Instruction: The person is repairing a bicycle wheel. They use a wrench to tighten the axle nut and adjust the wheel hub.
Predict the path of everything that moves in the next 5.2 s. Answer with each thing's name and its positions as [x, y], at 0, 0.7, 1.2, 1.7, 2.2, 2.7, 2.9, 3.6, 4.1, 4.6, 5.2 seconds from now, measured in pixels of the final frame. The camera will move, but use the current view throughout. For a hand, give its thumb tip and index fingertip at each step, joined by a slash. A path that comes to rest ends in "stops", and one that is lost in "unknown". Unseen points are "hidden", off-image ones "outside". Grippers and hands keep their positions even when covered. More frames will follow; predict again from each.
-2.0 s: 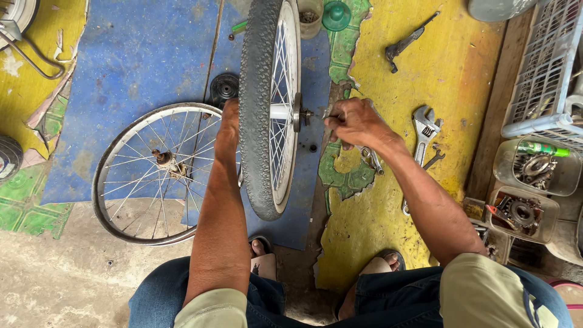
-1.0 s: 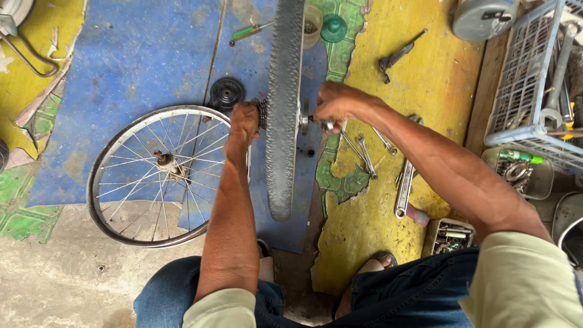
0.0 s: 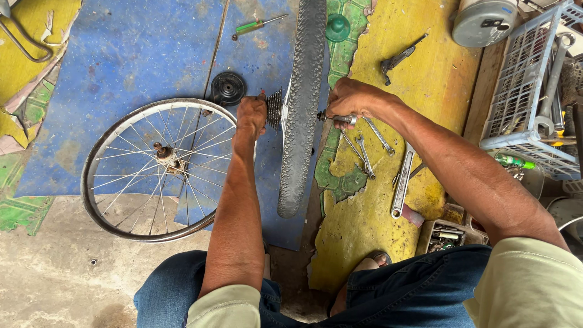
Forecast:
bicycle wheel with knobby tire: [302, 108] [303, 107] [298, 107] [290, 108] [285, 110] [286, 110] [284, 111] [281, 113] [277, 112] [296, 111] [298, 111]
silver combination wrench: [341, 118] [336, 127] [331, 127] [320, 145] [311, 140] [318, 107] [317, 103] [323, 106] [326, 103] hidden hidden
left hand: [267, 86]/[264, 98] [266, 88]/[265, 99] [267, 88]/[269, 105] [265, 89]/[267, 107] [268, 89]/[268, 108] [267, 90]/[266, 109] [265, 92]/[265, 111] [263, 98]/[265, 107] [264, 99]/[265, 108] [272, 106]/[270, 112] [272, 102]/[271, 109]
right hand: [321, 116]/[327, 121] [326, 119]/[329, 122] [319, 117]/[322, 119] [315, 140]/[319, 119] [293, 134]/[288, 128] [315, 118]/[292, 87] [308, 106]/[296, 91] [317, 109]/[315, 101] [340, 95]/[336, 90] [347, 113]/[350, 113] [321, 147]/[328, 128]

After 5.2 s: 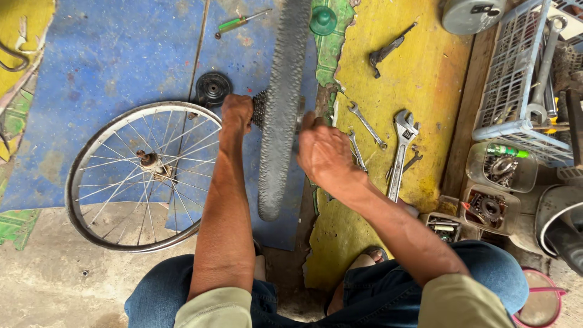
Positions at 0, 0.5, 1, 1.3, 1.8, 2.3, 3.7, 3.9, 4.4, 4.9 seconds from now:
bicycle wheel with knobby tire: [283, 109] [275, 110] [268, 113] [266, 112] [266, 111] [265, 110] [269, 115] [268, 115] stops
silver combination wrench: hidden [290, 188] [305, 197] [304, 183] [316, 135] [308, 130] [310, 112] [313, 113] [299, 153] [302, 152]
left hand: [256, 101]/[255, 108] [249, 94]/[252, 108] [250, 94]/[251, 109] [249, 94]/[250, 110] [246, 93]/[247, 109] [245, 96]/[247, 109] [248, 98]/[251, 108] [250, 96]/[252, 105] [254, 90]/[260, 98] [252, 84]/[263, 91]
right hand: [306, 146]/[312, 126] [310, 141]/[305, 132] [301, 200]/[304, 190] [295, 182]/[296, 177] [309, 128]/[307, 117] [297, 120]/[297, 104] [309, 110]/[302, 104] [313, 113]/[309, 105] [297, 142]/[288, 143] [301, 137]/[295, 141]

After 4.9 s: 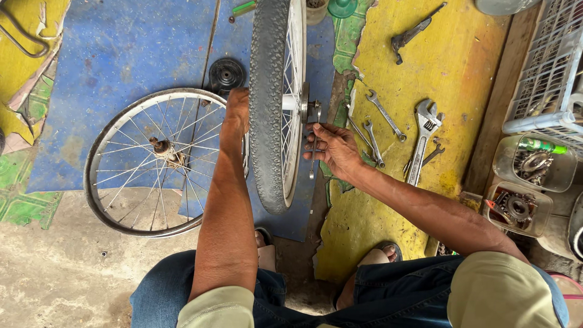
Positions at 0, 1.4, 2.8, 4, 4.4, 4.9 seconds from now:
bicycle wheel with knobby tire: [278, 102] [280, 103] [280, 107] [276, 104] [282, 103] [292, 103]
silver combination wrench: [315, 142] [319, 137] [331, 88] [323, 148] [329, 147] [332, 142]
left hand: [266, 70]/[277, 78] [260, 73]/[258, 95] [259, 86]/[273, 90] [245, 88]/[266, 87] [263, 70]/[267, 93] [265, 70]/[268, 94]
right hand: [316, 127]/[309, 130] [317, 113]/[313, 125] [334, 74]/[319, 65] [322, 129]/[311, 133] [327, 128]/[318, 132] [330, 121]/[324, 130]

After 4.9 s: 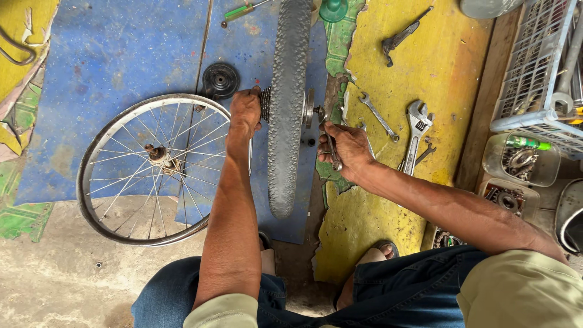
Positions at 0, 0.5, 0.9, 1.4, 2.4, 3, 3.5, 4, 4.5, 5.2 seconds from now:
bicycle wheel with knobby tire: [289, 106] [301, 105] [306, 104] [308, 104] [300, 107] [293, 106] [291, 106] [298, 105] [304, 104] [306, 105]
silver combination wrench: [330, 143] [335, 139] [333, 137] [336, 131] [318, 125] [321, 138] [339, 116] [355, 93] [349, 89] [348, 87]
right hand: [328, 123]/[321, 131] [331, 118]/[327, 125] [330, 118]/[327, 116] [330, 111]/[327, 116] [304, 112]/[312, 110] [312, 125]/[316, 125] [340, 117]/[338, 118] [350, 104]/[350, 106] [334, 102]/[337, 104] [334, 103]/[334, 101]

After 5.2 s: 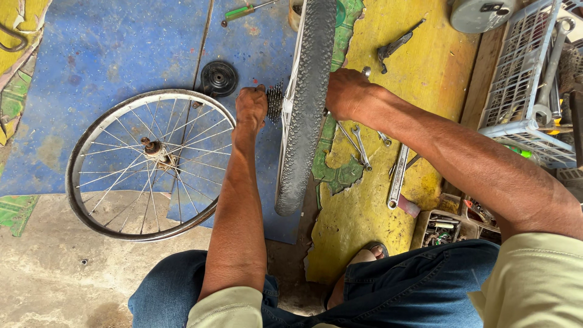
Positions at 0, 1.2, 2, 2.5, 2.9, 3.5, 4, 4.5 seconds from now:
bicycle wheel with knobby tire: [305, 105] [305, 106] [307, 107] [300, 107] [282, 106] [265, 105] [277, 111] [281, 111]
silver combination wrench: [350, 87] hidden hidden [328, 131] [310, 139] [313, 111] [320, 96] [325, 98]
left hand: [265, 77]/[261, 89] [269, 78]/[270, 96] [271, 84]/[270, 101] [269, 80]/[268, 96] [259, 81]/[266, 94] [233, 90]/[253, 83] [252, 94]/[266, 98] [259, 110]/[260, 108]
right hand: [335, 103]/[335, 101] [350, 101]/[357, 98] [339, 111]/[351, 111] [329, 139]/[326, 135] [297, 134]/[304, 125] [301, 106]/[305, 103] [321, 79]/[308, 75] [342, 83]/[342, 79]

